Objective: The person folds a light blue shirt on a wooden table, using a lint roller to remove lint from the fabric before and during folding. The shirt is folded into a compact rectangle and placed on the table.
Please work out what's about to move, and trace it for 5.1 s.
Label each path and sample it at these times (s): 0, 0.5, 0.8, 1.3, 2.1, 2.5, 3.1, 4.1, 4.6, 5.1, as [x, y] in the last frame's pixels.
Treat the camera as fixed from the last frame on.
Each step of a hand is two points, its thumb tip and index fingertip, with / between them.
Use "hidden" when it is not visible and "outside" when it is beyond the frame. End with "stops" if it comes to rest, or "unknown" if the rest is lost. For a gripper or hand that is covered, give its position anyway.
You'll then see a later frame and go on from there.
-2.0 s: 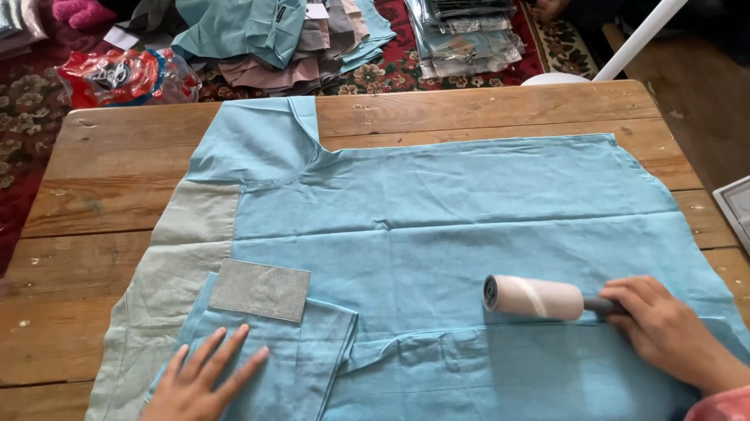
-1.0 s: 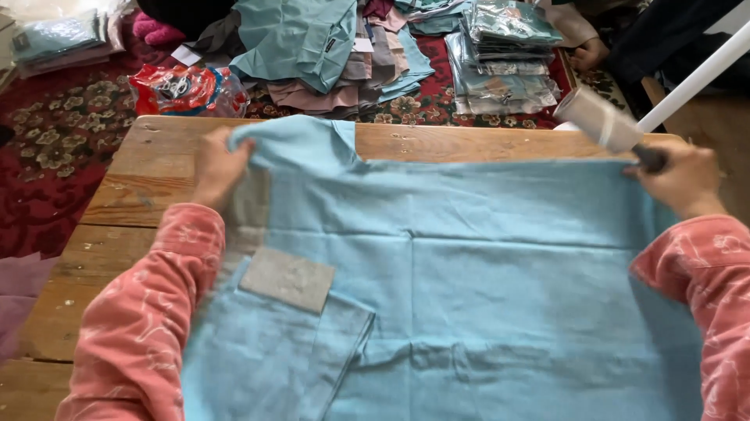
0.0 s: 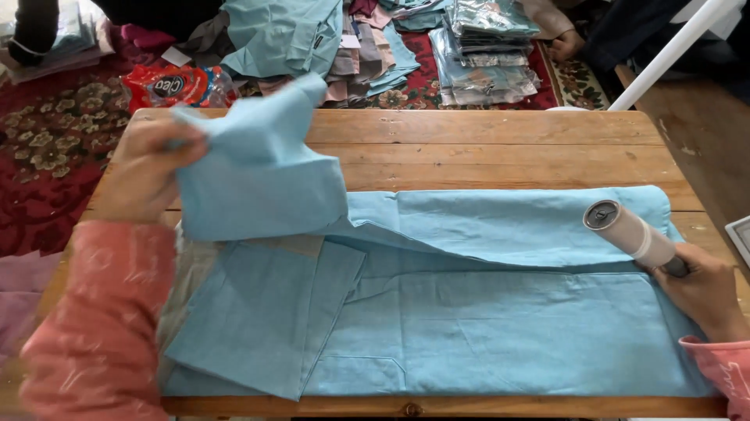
light blue shirt with grey cuffs: [422, 287] [419, 290] [435, 293] [427, 283] [427, 283] [427, 283] [428, 294] [439, 291] stops
lint roller with dark handle: [647, 246] [705, 248] [666, 215] [669, 246] [439, 289] [673, 270] [650, 245] [488, 236] [429, 216] [351, 218]
left hand: [206, 163]/[203, 152] [191, 236]/[192, 223] [216, 213]/[211, 190] [222, 220]/[214, 190] [221, 222]/[212, 198] [221, 219]/[207, 198] [248, 196]/[233, 195] [234, 212]/[226, 187] [213, 193]/[207, 195] [209, 191]/[208, 189]
right hand: [650, 267]/[662, 252] [663, 259]/[671, 257] [659, 268]/[681, 269] [657, 303]/[678, 281] [479, 358]/[482, 314] [658, 323]/[675, 301] [645, 300]/[661, 275] [541, 263]/[528, 241] [477, 235]/[459, 217] [398, 218]/[379, 209]

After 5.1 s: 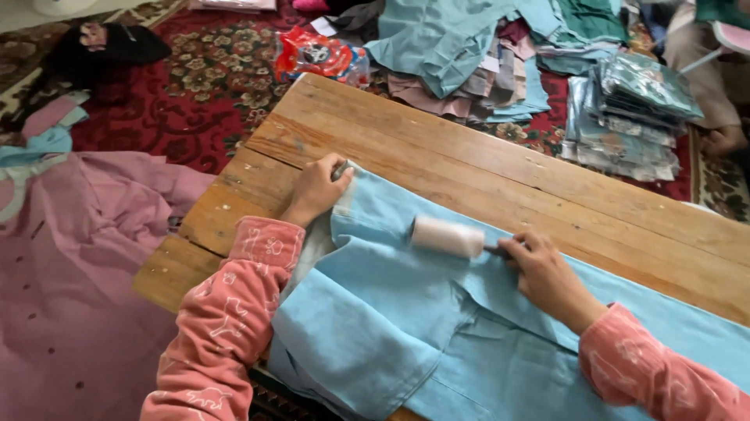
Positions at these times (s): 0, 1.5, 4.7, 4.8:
light blue shirt with grey cuffs: [516, 333] [516, 333] [550, 311] [554, 314]
lint roller with dark handle: [466, 241] outside outside outside
left hand: [352, 169]/[347, 165] [358, 164]/[353, 160] [392, 227]/[382, 213] [372, 228]/[353, 226]
right hand: [516, 260]/[500, 244] outside outside/[728, 395] [612, 419]/[611, 359]

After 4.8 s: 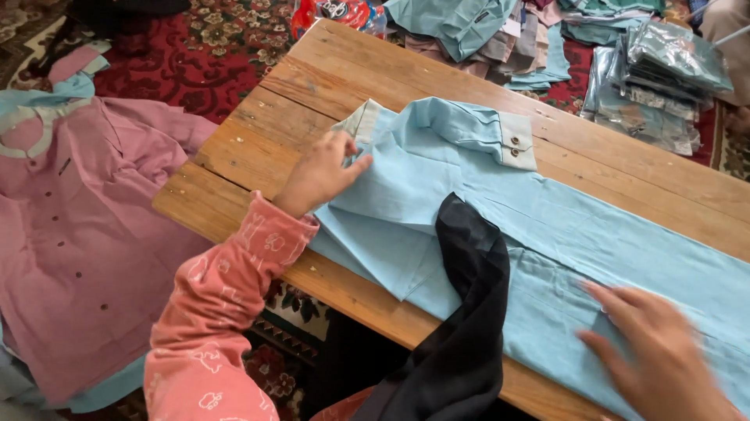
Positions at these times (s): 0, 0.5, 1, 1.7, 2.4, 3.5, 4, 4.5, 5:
light blue shirt with grey cuffs: [545, 263] [529, 251] [526, 258] [537, 265] [525, 262] [535, 250] [525, 248] stops
lint roller with dark handle: [671, 355] [667, 354] [667, 354] [667, 354] [667, 354] [669, 287] [488, 228] [438, 198] [417, 180]
left hand: [371, 158]/[354, 158] [357, 185]/[348, 172] [356, 191]/[358, 168] [359, 203]/[364, 165] [368, 217]/[365, 202] [356, 215]/[350, 194] [346, 214]/[343, 189] [342, 215]/[342, 190] [340, 212]/[338, 186]
right hand: [583, 339]/[587, 285] [441, 303]/[437, 277] [452, 259]/[450, 244] [463, 255]/[467, 232] [499, 148]/[506, 138] [679, 352]/[676, 308] [543, 303]/[533, 268] [511, 249]/[487, 220] [483, 242]/[462, 210]

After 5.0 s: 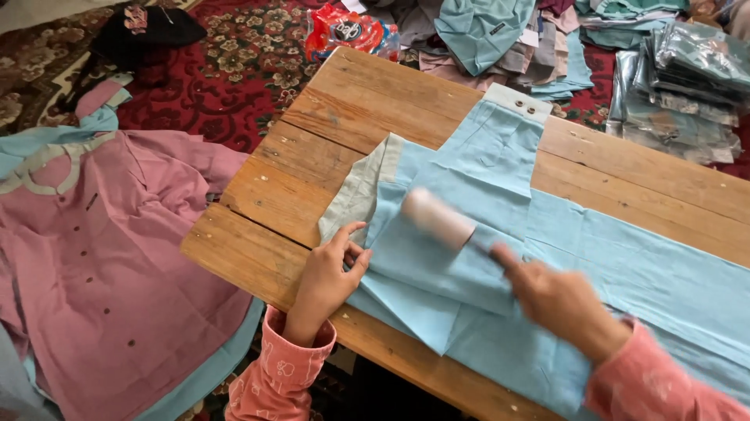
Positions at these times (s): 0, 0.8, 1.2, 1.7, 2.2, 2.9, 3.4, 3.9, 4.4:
light blue shirt with grey cuffs: [568, 275] [568, 275] [568, 275] [568, 275] [562, 298] [551, 290] [568, 292] [559, 291] [565, 296]
lint roller with dark handle: [457, 228] [476, 264] [500, 277] [620, 287] [656, 275] stops
left hand: [369, 253]/[365, 225] [370, 257]/[372, 233] [395, 225]/[400, 198] [424, 211]/[416, 184] [419, 210]/[417, 186] [390, 160]/[396, 160] [433, 242]/[450, 196] [426, 200]/[450, 206] [457, 172]/[473, 179]
right hand: [522, 279]/[499, 247] [535, 310]/[517, 275] [552, 322]/[534, 288] [666, 366]/[665, 319] [524, 220]/[523, 193] [501, 309]/[471, 306] [518, 277]/[507, 278] [444, 284]/[444, 240] [465, 290]/[464, 255]

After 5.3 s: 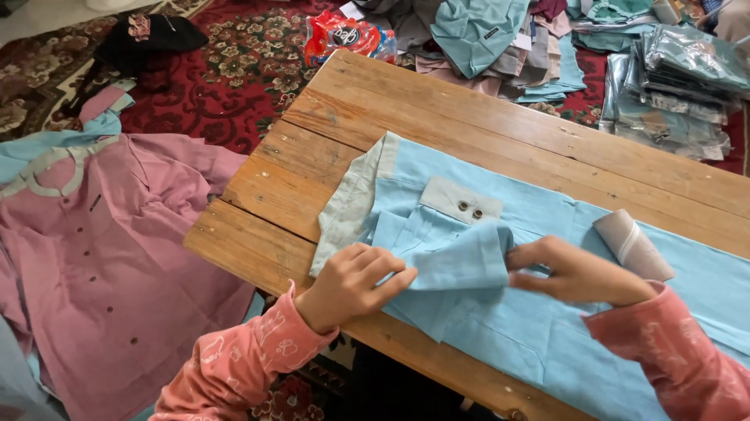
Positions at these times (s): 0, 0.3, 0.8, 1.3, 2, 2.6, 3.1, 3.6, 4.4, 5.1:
light blue shirt with grey cuffs: [560, 304] [552, 299] [550, 296] [554, 291] [559, 289] [560, 302] [560, 297] [561, 291] [552, 288] [548, 285]
left hand: [399, 262]/[410, 273] [405, 272]/[422, 284] [427, 246]/[436, 254] [415, 231]/[422, 235] [415, 236]/[421, 228] [415, 168]/[414, 161] [416, 188]/[423, 176] [454, 295]/[459, 255] [416, 249]/[426, 223] [453, 326]/[473, 262]
right hand: [506, 283]/[498, 284] [491, 203]/[490, 192] [493, 200]/[484, 199] [591, 121]/[594, 123] [554, 138]/[529, 127] [480, 246]/[461, 251] [550, 191]/[534, 166] [628, 111]/[597, 121] [539, 159]/[534, 149] [564, 248]/[567, 202]

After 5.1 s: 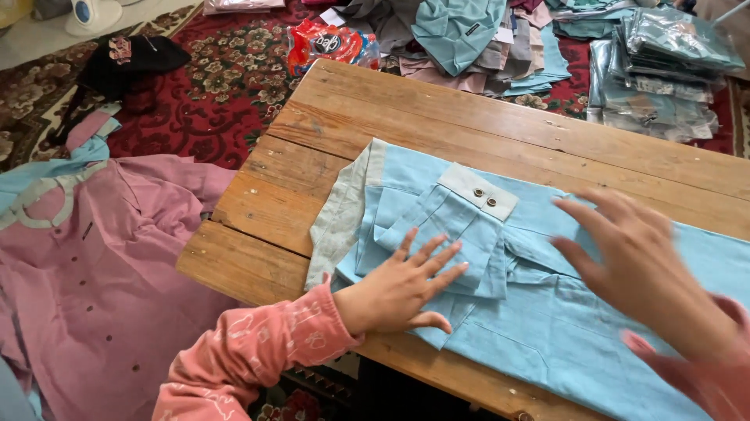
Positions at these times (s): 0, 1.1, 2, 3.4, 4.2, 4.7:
light blue shirt with grey cuffs: [545, 281] [548, 286] [548, 286] [566, 299] [551, 283] [558, 289]
lint roller with dark handle: hidden [464, 222] outside outside outside outside
left hand: [451, 332]/[466, 265] [474, 368]/[464, 285] [443, 373]/[451, 290] [745, 227]/outside outside outside
right hand: [556, 245]/[555, 198] [516, 273]/[533, 267] outside outside outside outside

